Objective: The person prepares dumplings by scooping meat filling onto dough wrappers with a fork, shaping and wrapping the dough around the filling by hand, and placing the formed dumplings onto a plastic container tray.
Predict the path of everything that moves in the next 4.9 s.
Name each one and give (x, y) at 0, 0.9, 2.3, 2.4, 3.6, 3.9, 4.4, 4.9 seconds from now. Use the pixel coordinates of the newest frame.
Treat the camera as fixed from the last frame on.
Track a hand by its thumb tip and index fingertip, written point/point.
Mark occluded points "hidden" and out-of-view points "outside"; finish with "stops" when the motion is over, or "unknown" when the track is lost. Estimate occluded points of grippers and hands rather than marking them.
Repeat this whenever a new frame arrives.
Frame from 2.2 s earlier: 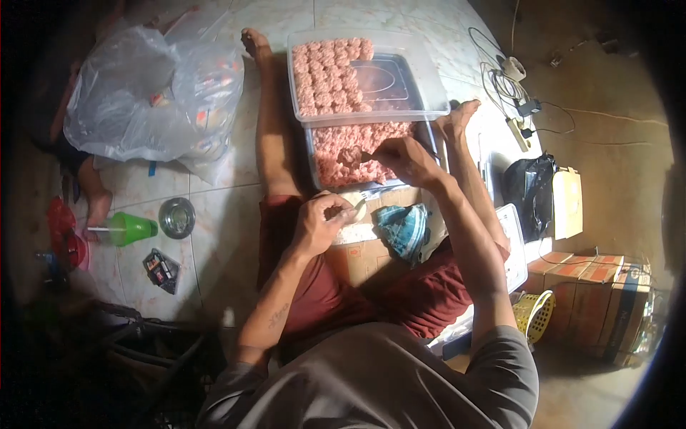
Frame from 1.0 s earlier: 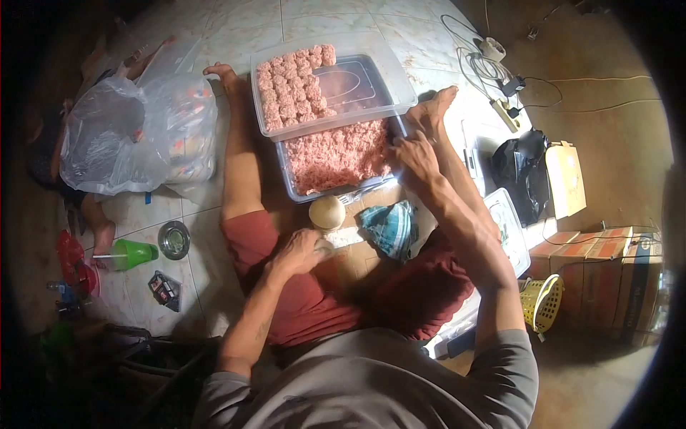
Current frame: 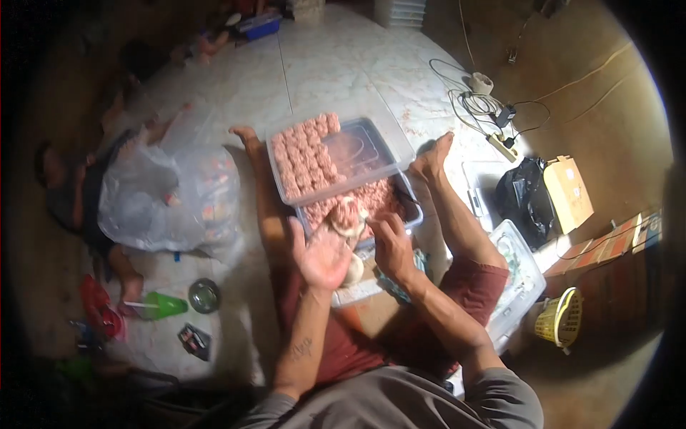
metal fork: (362, 218) (353, 248) (363, 197) (394, 198) (348, 252) (336, 269) (357, 255) (342, 243)
round dumpling wrapper with meat filling: (346, 218) (330, 252) (320, 245) (319, 247) (321, 252) (328, 254) (322, 261) (332, 271)
left hand: (290, 217)/(341, 198) (289, 239)/(333, 232) (285, 231)/(318, 218) (287, 231)/(321, 221) (287, 243)/(325, 228) (287, 248)/(326, 231) (291, 245)/(327, 236) (345, 278)/(346, 254)
right hand: (377, 232)/(371, 221) (378, 262)/(358, 252) (383, 209)/(381, 208) (394, 212)/(394, 211) (368, 261)/(361, 253) (360, 278)/(350, 272) (375, 267)/(368, 261) (345, 260)/(342, 260)

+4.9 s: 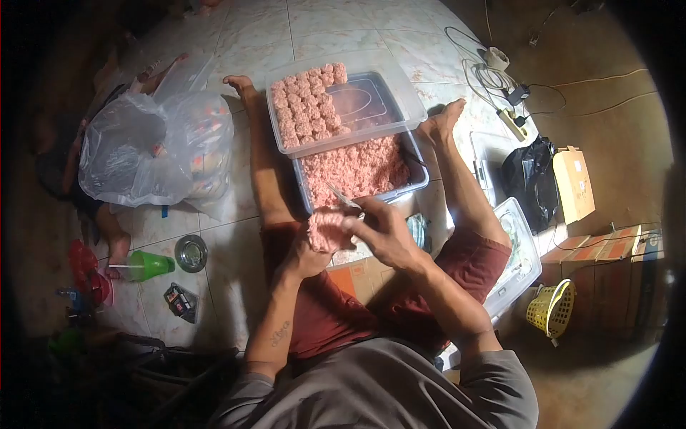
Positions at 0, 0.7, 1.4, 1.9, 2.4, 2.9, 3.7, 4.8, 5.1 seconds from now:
metal fork: (345, 199) (357, 229) (362, 217) (354, 236) (360, 238) (353, 225) (345, 236) (370, 232) (353, 231)
round dumpling wrapper with meat filling: (330, 231) (312, 213) (319, 215) (322, 222) (316, 220) (324, 218) (327, 225) (330, 230) (334, 226)
left hand: (344, 239)/(348, 213) (338, 217)/(326, 205) (360, 225)/(336, 197) (351, 232)/(333, 210) (348, 234)/(329, 199) (345, 229)/(331, 210) (348, 241)/(338, 225) (356, 240)/(341, 232) (361, 231)/(348, 221)
right hand: (347, 219)/(343, 218) (367, 238)/(356, 236) (366, 233)/(358, 228) (360, 252)/(350, 249) (366, 256)/(361, 259) (385, 236)/(373, 226) (372, 246)/(368, 238) (386, 239)/(380, 231) (380, 244)/(377, 240)

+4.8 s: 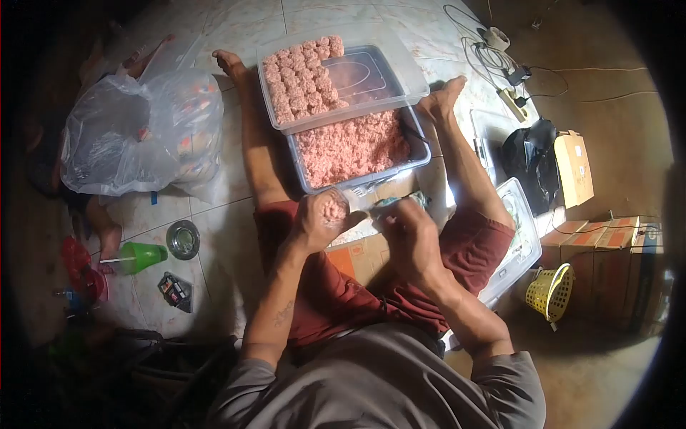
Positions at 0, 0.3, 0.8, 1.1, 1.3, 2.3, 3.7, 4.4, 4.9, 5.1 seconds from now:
metal fork: (374, 212) (356, 211) (352, 214) (345, 206) (347, 207) hidden (374, 141) (413, 162) (331, 177) (330, 160)
round dumpling wrapper with meat filling: (331, 210) (335, 206) (335, 209) (331, 203) (329, 203) (337, 123) (341, 105) stops
left hand: (358, 220)/(342, 212) (364, 210)/(349, 200) (360, 215)/(346, 200) (354, 207)/(343, 195) (352, 214)/(343, 201) (305, 149)/(313, 126) (327, 219)/(343, 178) (350, 221)/(346, 211) (349, 215)/(344, 209) (345, 213)/(342, 209)
right hand: (391, 220)/(385, 211) (384, 225)/(381, 221) (372, 225)/(371, 221) (374, 223)/(371, 217) (371, 218)/(368, 213) (337, 126)/(346, 119) (377, 134)/(382, 135) (423, 166)/(421, 162) (344, 155)/(347, 156) (343, 148)/(345, 152)

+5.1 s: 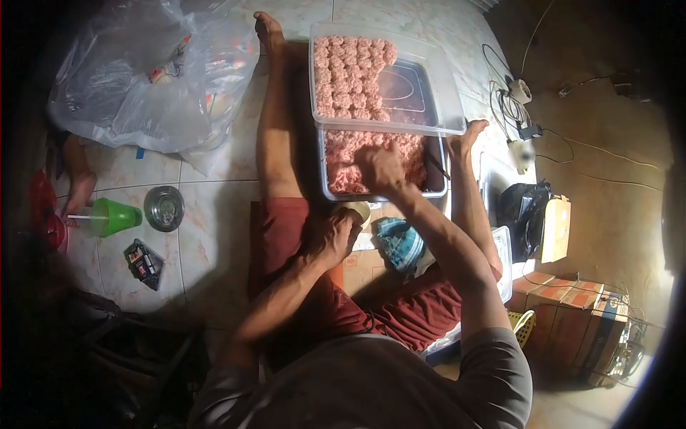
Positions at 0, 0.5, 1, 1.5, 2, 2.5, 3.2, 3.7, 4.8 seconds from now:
metal fork: (352, 166) (349, 178) (394, 190) (389, 223) (367, 225) (388, 215) (399, 214) (392, 231) (384, 245)
round dumpling wrapper with meat filling: (356, 213) (367, 239) (366, 180) (342, 208) (346, 211) (352, 212) (352, 202) (348, 196) (347, 208)
left hand: (359, 227)/(355, 221) (374, 236)/(365, 231) (322, 159)/(375, 157) (310, 177)/(358, 177) (314, 180)/(364, 180) (327, 174)/(376, 190) (377, 218)/(379, 198) (380, 214)/(374, 194) (384, 233)/(367, 197)
right hand: (370, 160)/(368, 163) (358, 171)/(361, 175) (411, 204)/(405, 192) (407, 246)/(390, 224) (387, 247)/(373, 231) (416, 232)/(406, 216) (401, 228)/(389, 225) (395, 242)/(384, 241) (388, 261)/(383, 253)

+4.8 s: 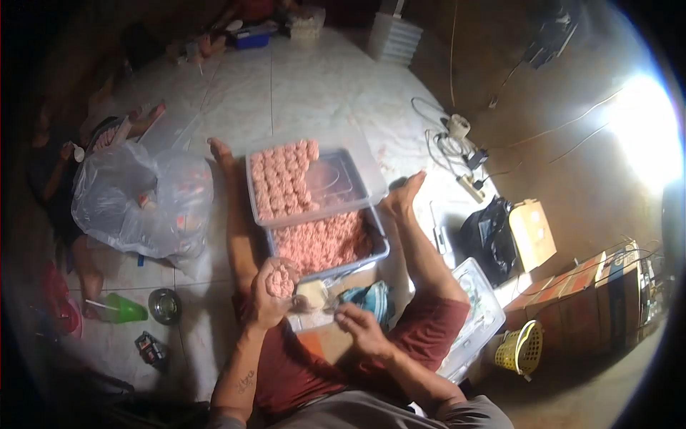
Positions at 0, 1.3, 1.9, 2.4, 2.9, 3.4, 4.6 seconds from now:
metal fork: (329, 308) (321, 299) (345, 289) (332, 303) (342, 288) (347, 288) (325, 301)
round dumpling wrapper with meat filling: (281, 283) (297, 292) (291, 302) (311, 298) (300, 296) (296, 297) (306, 297)
left hand: (310, 295)/(291, 272) (310, 298)/(303, 284) (315, 319)/(302, 303) (322, 299)/(312, 292) (324, 304)/(316, 291) (322, 308)/(311, 293) (326, 299)/(310, 290)
right hand: (336, 320)/(331, 315) (343, 312)/(343, 308) (347, 297)/(346, 302) (354, 309)/(353, 309) (355, 299)/(353, 299) (353, 299)/(353, 294) (344, 310)/(342, 305)

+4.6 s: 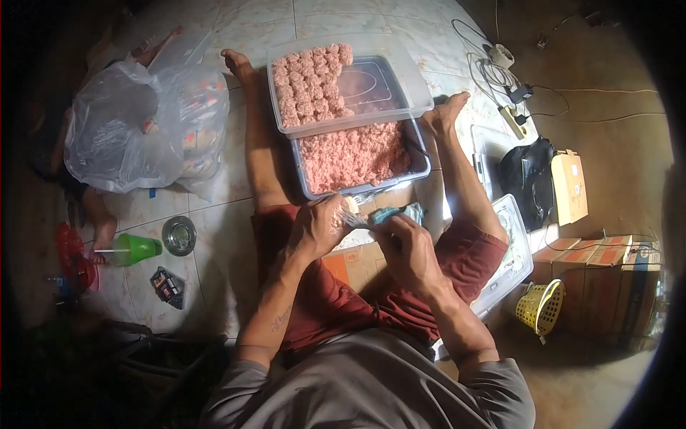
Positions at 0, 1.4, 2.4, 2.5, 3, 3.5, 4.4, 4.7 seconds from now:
metal fork: (358, 223) (355, 185) (360, 203) (377, 184) (383, 162) (390, 142) (400, 149) (399, 170)
round dumpling wrapper with meat filling: (338, 218) (305, 237) (311, 216) (327, 209) (355, 96) (339, 64) (333, 80) (333, 80)
left hand: (361, 221)/(342, 209) (329, 245)/(313, 243) (343, 233)/(334, 209) (352, 231)/(339, 202) (323, 185)/(328, 177) (353, 227)/(352, 219) (299, 198)/(363, 194) (350, 234)/(367, 193)
right hand: (383, 235)/(381, 229) (370, 201)/(368, 196) (391, 228)/(388, 220) (398, 198)/(392, 190) (354, 95)/(354, 89) (345, 68)/(356, 42) (397, 151)/(400, 153) (410, 182)/(411, 177)

